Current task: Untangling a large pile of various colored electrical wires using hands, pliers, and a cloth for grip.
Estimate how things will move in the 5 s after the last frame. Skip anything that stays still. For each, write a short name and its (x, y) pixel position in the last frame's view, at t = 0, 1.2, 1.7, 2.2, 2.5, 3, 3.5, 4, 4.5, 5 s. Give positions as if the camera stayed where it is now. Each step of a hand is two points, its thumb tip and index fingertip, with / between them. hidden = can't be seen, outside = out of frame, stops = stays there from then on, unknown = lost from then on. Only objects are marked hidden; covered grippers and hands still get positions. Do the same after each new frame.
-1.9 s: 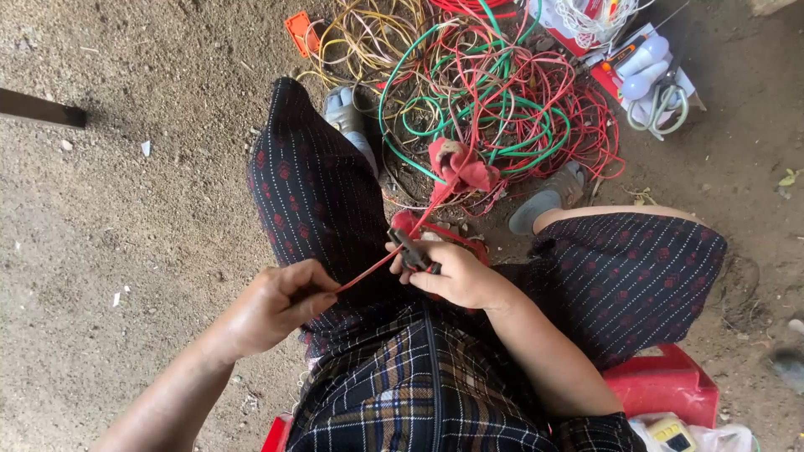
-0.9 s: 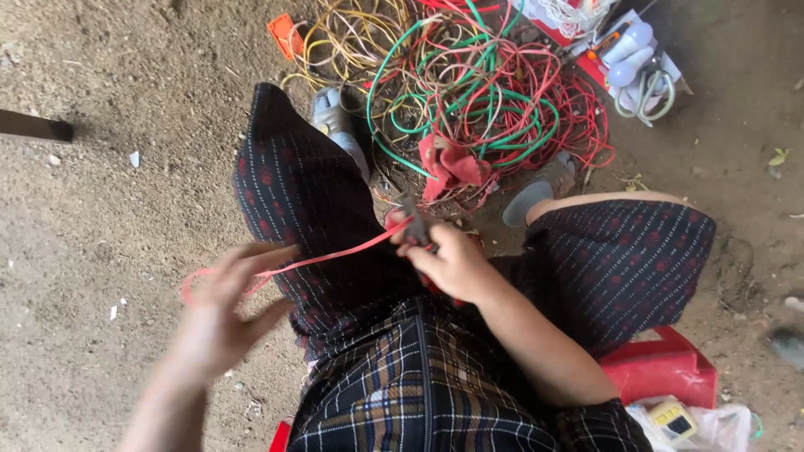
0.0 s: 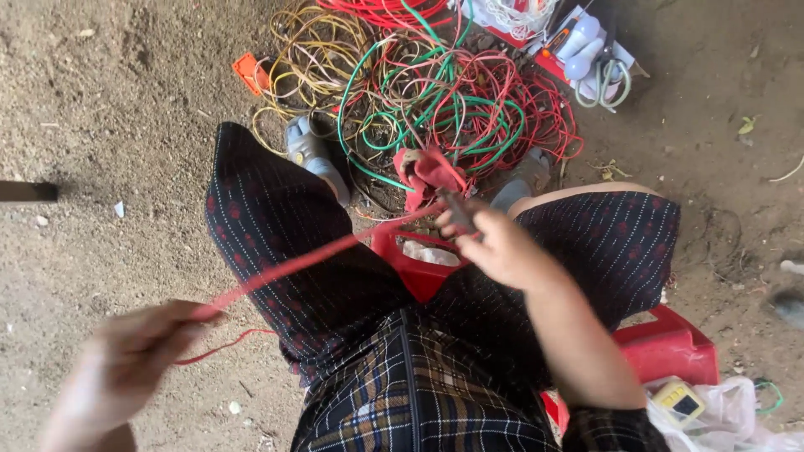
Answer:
thin red electrical wire: (308, 260) hidden hidden (393, 149) (415, 167) (386, 160) (369, 160) (364, 146) (315, 164) (302, 175)
red and black pliers: (460, 216) (530, 131) (533, 140) (535, 148) stops
right hand: (461, 236)/(442, 220) (540, 141)/(542, 141) (548, 118)/(543, 118) (716, 353)/(713, 349) (624, 355)/(623, 352) (560, 246)/(547, 227) (518, 152)/(514, 153) (514, 149)/(507, 139) (639, 176)/(628, 146) (701, 145)/(699, 137)

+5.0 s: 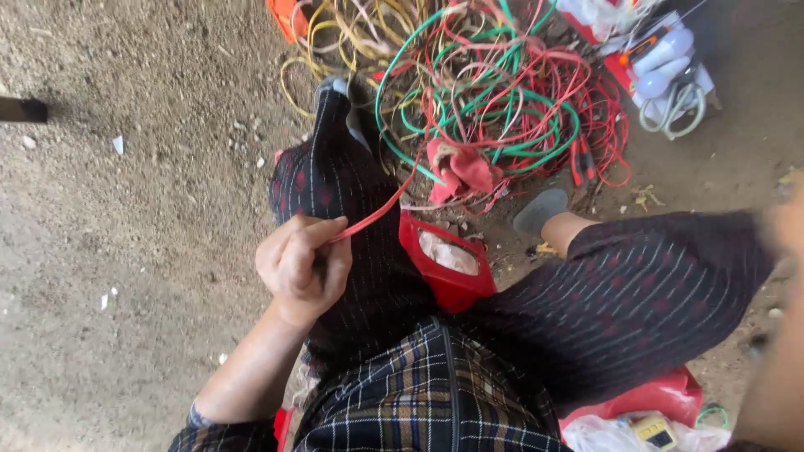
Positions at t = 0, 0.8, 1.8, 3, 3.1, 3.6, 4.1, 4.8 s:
thin red electrical wire: (377, 215) (389, 173) hidden outside outside outside (606, 5) (773, 3)
red and beige cloth: (461, 169) (458, 171) (738, 222) (592, 140) (589, 145) (640, 132) (766, 75) outside
left hand: (341, 229)/(346, 223) (352, 196)/(343, 179) outside/(556, 8) outside (571, 30)/(561, 31) outside outside (663, 52)/(656, 88)
right hand: (765, 208)/(764, 197) (492, 176)/(491, 172) (761, 313)/(719, 242) (603, 163)/(595, 171) (596, 168)/(580, 170) (694, 157)/(668, 151) outside outside

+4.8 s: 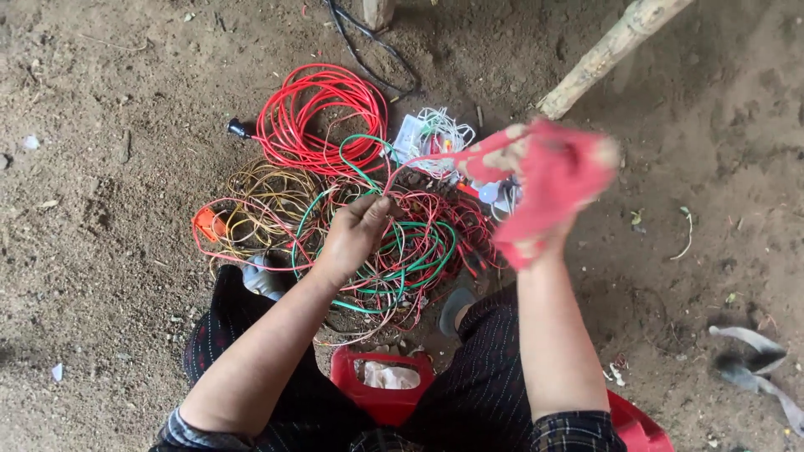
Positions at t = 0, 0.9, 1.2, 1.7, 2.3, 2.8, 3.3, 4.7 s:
thin red electrical wire: (392, 178) (364, 153) (414, 191) (315, 241) (415, 226) (424, 220) (409, 199) (426, 221)
red and beige cloth: (546, 182) (459, 178) (451, 192) (473, 188) (466, 196) (462, 202) (451, 198) (447, 197)
left hand: (387, 201)/(401, 217) (357, 176)/(383, 188) (401, 206)/(419, 224) (399, 233)/(390, 235) (414, 239)/(413, 240) (411, 232)/(405, 229) (396, 211)/(398, 208) (410, 234)/(422, 235)
right hand: (529, 128)/(533, 139) (492, 175)/(493, 161) (472, 174)/(465, 150) (487, 178)/(492, 161) (489, 189)/(494, 173) (477, 188)/(483, 175) (468, 182)/(473, 177) (453, 200)/(462, 196)

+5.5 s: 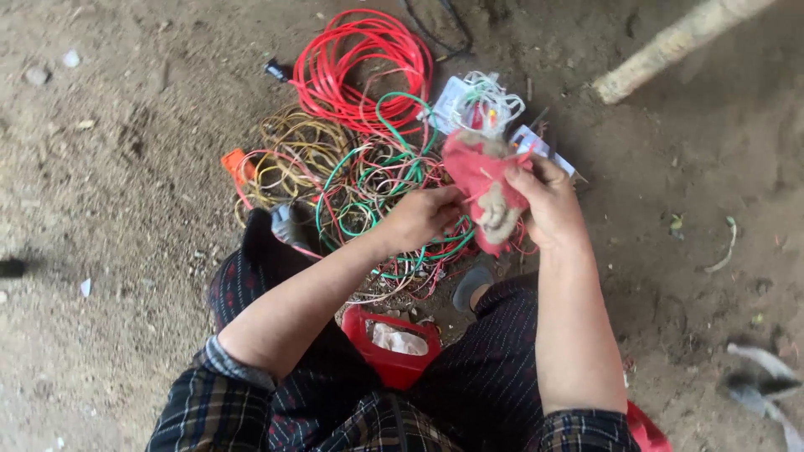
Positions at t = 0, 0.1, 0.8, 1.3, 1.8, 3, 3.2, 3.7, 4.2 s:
red and beige cloth: (487, 186) (475, 195) (472, 188) (470, 196) (465, 198) (465, 186) (486, 182) (489, 178) (477, 173)
left hand: (454, 210)/(465, 214) (455, 208)/(464, 213) (454, 199)/(457, 195) (454, 200)/(457, 195) (456, 203)/(456, 201) (446, 205)/(447, 204) (439, 204)/(445, 204) (441, 206)/(443, 212) (444, 213)/(448, 223)
right hand: (501, 171)/(506, 164) (489, 177)/(494, 171) (492, 170)/(499, 169) (489, 175)/(497, 177) (487, 185)/(492, 180) (479, 186)/(484, 176) (506, 170)/(513, 165) (518, 169)/(528, 166) (499, 172)/(505, 170)

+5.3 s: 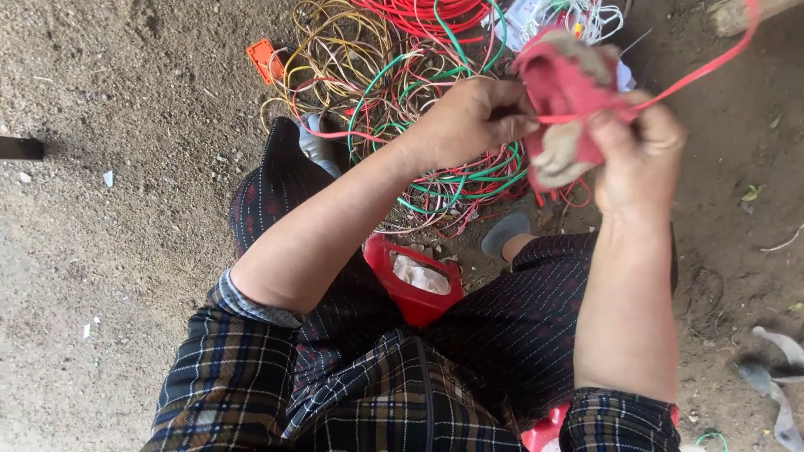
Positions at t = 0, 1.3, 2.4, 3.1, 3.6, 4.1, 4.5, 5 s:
thin red electrical wire: (553, 119) (498, 89) (634, 89) (526, 74) (552, 127) (547, 138) (508, 147) (523, 137)
red and beige cloth: (568, 107) (758, 104) (794, 136) (575, 102) (574, 107) (546, 112) (639, 108) (641, 95)
left hand: (533, 128)/(528, 131) (392, 87)/(384, 86) (397, 47)/(401, 49) (510, 81)/(524, 76) (532, 146)/(555, 128) (513, 157)/(547, 137) (480, 144)/(507, 147) (505, 165)/(512, 135)
right hand: (602, 114)/(615, 113) outside outside (631, 113)/(626, 103) (648, 88)/(594, 67) (567, 107)/(586, 119) (740, 76)/(738, 99) (700, 68)/(699, 104)

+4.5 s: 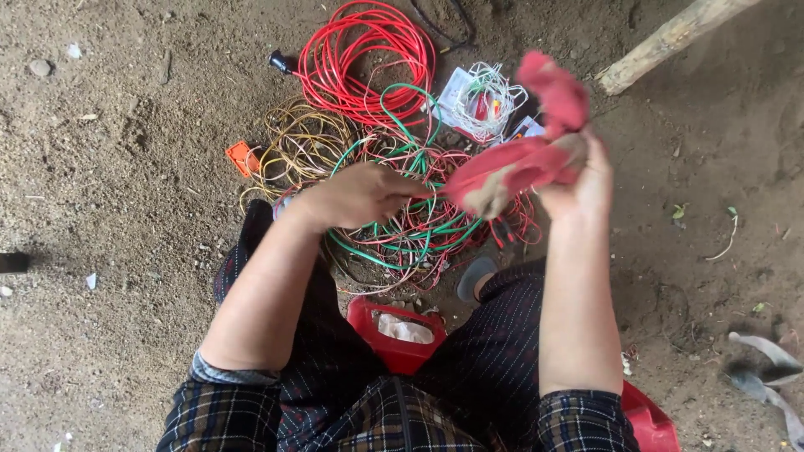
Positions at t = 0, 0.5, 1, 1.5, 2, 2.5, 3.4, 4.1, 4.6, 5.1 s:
thin red electrical wire: (437, 191) (443, 181) (467, 172) (456, 165) (464, 204) (467, 195) (461, 181) (466, 187) (455, 182) (462, 163)
red and beige cloth: (528, 151) (510, 140) (583, 141) (595, 145) (544, 150) (561, 150) (550, 141) (548, 148) (535, 149) (501, 151)
left hand: (410, 190)/(433, 190) (437, 205)/(440, 182) (438, 191)/(438, 191) (401, 177)/(401, 179) (464, 211)/(468, 206) (450, 198)/(458, 194) (445, 184)/(448, 179) (449, 191)/(452, 184) (447, 185)/(450, 182) (453, 173)/(457, 161)
right hand: (583, 121)/(588, 136) (539, 119)/(548, 141) (642, 123)/(637, 130) (666, 124)/(660, 133) (596, 118)/(604, 131) (611, 119)/(621, 111) (600, 110)/(607, 116) (594, 106)/(597, 133) (570, 121)/(580, 132) (517, 140)/(545, 122)

